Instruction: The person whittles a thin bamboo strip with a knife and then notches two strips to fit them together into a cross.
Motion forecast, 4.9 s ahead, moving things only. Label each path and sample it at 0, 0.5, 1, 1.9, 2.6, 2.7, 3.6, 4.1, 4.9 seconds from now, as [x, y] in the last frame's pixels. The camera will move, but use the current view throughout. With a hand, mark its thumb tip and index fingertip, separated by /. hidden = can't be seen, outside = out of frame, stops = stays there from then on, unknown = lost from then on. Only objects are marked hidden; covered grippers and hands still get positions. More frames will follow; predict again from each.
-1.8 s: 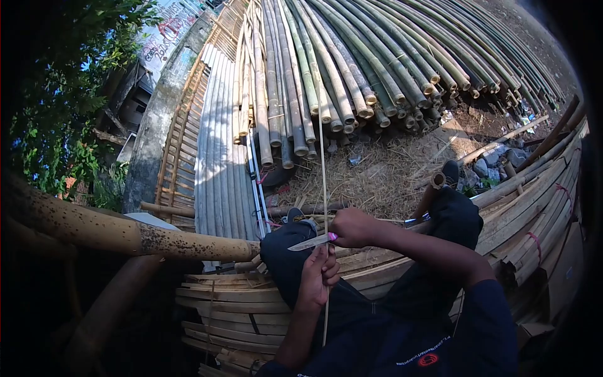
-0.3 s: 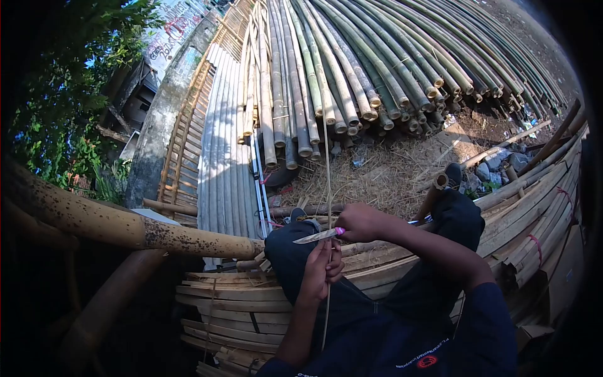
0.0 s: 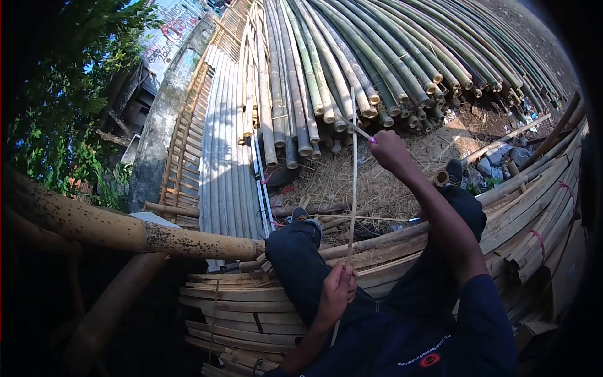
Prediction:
thin bamboo strip: [353, 212] [323, 189] [322, 155] [169, 48] [353, 139] [347, 149] [359, 229] [355, 245] [364, 241]
knife with pink handle: [366, 136] [357, 161] [411, 108] [361, 128] [358, 128] [354, 132] [364, 255] [358, 260] [382, 222]
left hand: [350, 265]/[354, 273] [323, 231]/[333, 229] [320, 206]/[329, 207] [204, 41]/[214, 36] [350, 253]/[340, 239] [332, 252]/[323, 242] [352, 270]/[357, 277] [355, 280]/[357, 284] [353, 281]/[357, 288]
right hand: [370, 139]/[377, 146] [339, 175]/[344, 178] [404, 111]/[404, 100] [350, 126]/[340, 116] [346, 138]/[339, 137] [341, 142]/[334, 143] [361, 260]/[369, 259] [365, 260]/[371, 258] [376, 226]/[383, 230]

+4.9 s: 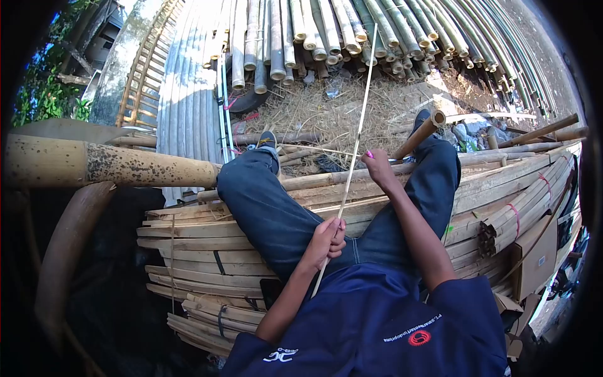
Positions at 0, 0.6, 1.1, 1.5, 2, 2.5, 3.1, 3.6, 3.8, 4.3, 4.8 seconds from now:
thin bamboo strip: [352, 168] [339, 162] [338, 165] [331, 166] [329, 163] [334, 163] [314, 155] [354, 147] [290, 153] [340, 142] [331, 162]
knife with pink handle: [367, 152] [333, 191] [337, 185] [329, 200] [327, 204] [340, 177] [312, 181] [375, 113] [382, 128] [354, 138] [325, 193]
left hand: [337, 214]/[341, 224] [331, 201]/[334, 210] [334, 206]/[337, 214] [328, 203]/[332, 208] [324, 200]/[332, 206] [332, 206]/[337, 214] [313, 197]/[319, 206] [331, 221]/[335, 228] [289, 176]/[301, 179] [324, 203]/[333, 207] [322, 206]/[322, 207]
right hand: [360, 156]/[366, 161] [338, 191]/[344, 191] [340, 190]/[347, 190] [334, 200]/[339, 198] [333, 199]/[339, 199] [338, 181]/[346, 184] [319, 179]/[325, 177] [372, 114]/[376, 121] [374, 129]/[379, 140] [334, 150]/[334, 152] [329, 191]/[337, 190]

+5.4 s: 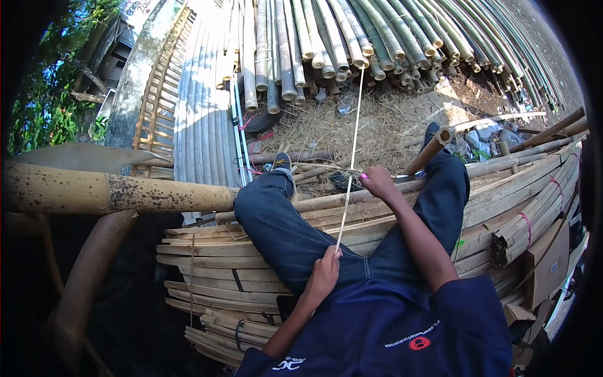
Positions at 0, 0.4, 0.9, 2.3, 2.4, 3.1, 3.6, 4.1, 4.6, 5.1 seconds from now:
thin bamboo strip: [349, 188] [352, 189] [347, 184] [342, 206] [353, 214] [324, 194] [332, 188] [358, 186] [339, 186] [355, 168]
knife with pink handle: [357, 173] [359, 172] [357, 174] [352, 174] [368, 155] [394, 126] [339, 203] [365, 166] [342, 219] [365, 178]
left hand: [337, 249]/[340, 252] [339, 253]/[342, 257] [334, 253]/[335, 253] [322, 279]/[324, 277] [324, 293]/[327, 292] [285, 318]/[292, 316] [318, 264]/[324, 269] [336, 279]/[339, 285] [332, 273]/[335, 279] [333, 265]/[339, 273]
right hand: [360, 175]/[366, 178] [360, 177]/[365, 179] [360, 176]/[367, 180] [361, 173]/[367, 176] [373, 160]/[378, 164] [395, 127]/[399, 131] [343, 207]/[350, 206] [366, 170]/[372, 174] [349, 210]/[356, 209] [355, 184]/[347, 191]

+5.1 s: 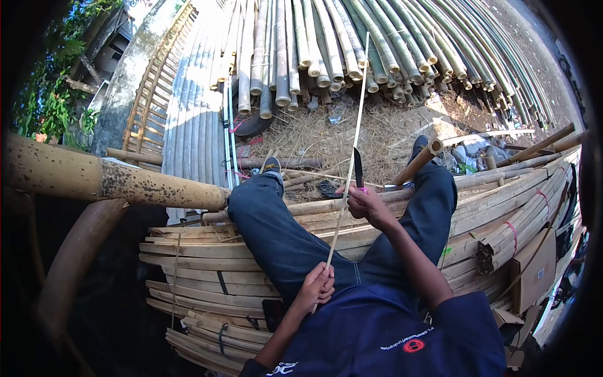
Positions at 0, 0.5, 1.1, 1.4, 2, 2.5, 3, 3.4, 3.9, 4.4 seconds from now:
thin bamboo strip: [351, 172] [340, 177] [332, 168] [343, 193] [336, 189] [346, 206] [342, 168] [332, 171] [339, 188] [334, 186]
knife with pink handle: [360, 181] [338, 221] [327, 221] [356, 162] [365, 126] [371, 128] [363, 140] [342, 182] [349, 178] [333, 195]
left hand: [326, 266]/[332, 274] [331, 233]/[336, 241] [326, 230]/[330, 240] [333, 252]/[335, 260] [311, 265]/[315, 273] [311, 283]/[310, 292] [316, 273]/[322, 278] [325, 219]/[332, 228] [330, 239]/[335, 247] [330, 235]/[334, 243]
right hand: [351, 186]/[343, 193] [342, 219]/[350, 221] [332, 219]/[338, 218] [363, 164]/[367, 165] [367, 130]/[371, 133] [374, 129]/[383, 136] [348, 148]/[348, 157] [341, 185]/[351, 183] [354, 180]/[362, 180] [341, 194]/[349, 195]

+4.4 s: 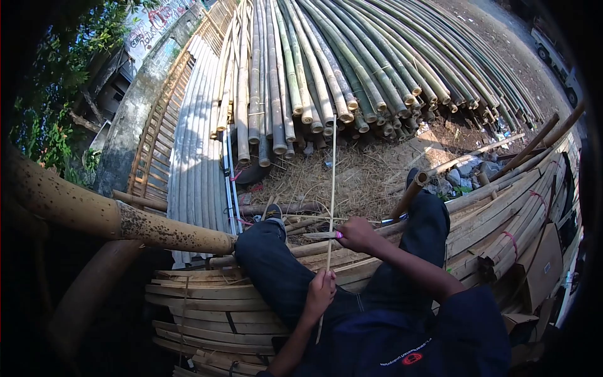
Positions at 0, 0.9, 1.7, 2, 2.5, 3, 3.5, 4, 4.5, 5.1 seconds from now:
thin bamboo strip: [331, 226] [319, 217] [352, 243] [337, 230] [365, 214] [342, 213] [343, 222] [341, 232] stops
knife with pink handle: [331, 235] [329, 249] [356, 192] [368, 193] [393, 166] [343, 246] [345, 243] [341, 264] [350, 245] [361, 227]
left hand: [330, 269]/[335, 276] [321, 274]/[325, 282] [341, 289]/[344, 299] [331, 274]/[336, 283] [340, 282]/[345, 285] [333, 268]/[338, 269] [335, 271]/[339, 275] [335, 277]/[336, 283] [335, 278]/[340, 286] [337, 285]/[340, 291]
right hand: [338, 233]/[346, 233] [336, 240]/[343, 237] [360, 194]/[366, 197] [358, 195]/[358, 206] [378, 169]/[373, 176] [332, 251]/[336, 256] [346, 246]/[352, 247] [342, 263]/[351, 261] [347, 249]/[355, 249] [358, 229]/[362, 234]

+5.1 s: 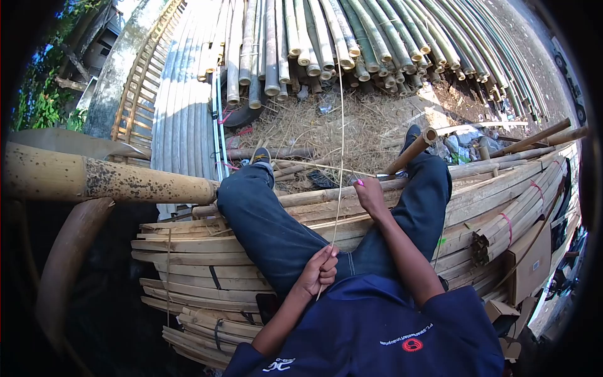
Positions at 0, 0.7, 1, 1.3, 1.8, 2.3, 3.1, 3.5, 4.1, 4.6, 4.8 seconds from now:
thin bamboo strip: [340, 184] [338, 175] [334, 175] [360, 182] [335, 182] [343, 186] [340, 183] [340, 180] [342, 183] [338, 179] [336, 180]
knife with pink handle: [358, 180] [340, 202] [334, 214] [368, 172] [338, 201] [333, 226] [356, 176] [332, 218] [351, 187] [345, 198] [334, 223]
left hand: [328, 245]/[332, 253] [325, 220]/[329, 231] [327, 222]/[331, 233] [341, 241]/[343, 252] [329, 225]/[328, 234] [331, 231]/[331, 236] [327, 226]/[333, 234] [327, 221]/[329, 234] [329, 232]/[331, 244] [330, 230]/[332, 242] [327, 224]/[330, 236]
right hand: [354, 182]/[358, 188] [340, 195]/[350, 204] [337, 212]/[343, 212] [365, 174]/[368, 181] [343, 202]/[347, 204] [337, 224]/[343, 222] [349, 186]/[344, 192] [333, 220]/[341, 218] [351, 189]/[359, 194] [346, 198]/[354, 201] [336, 218]/[343, 216]

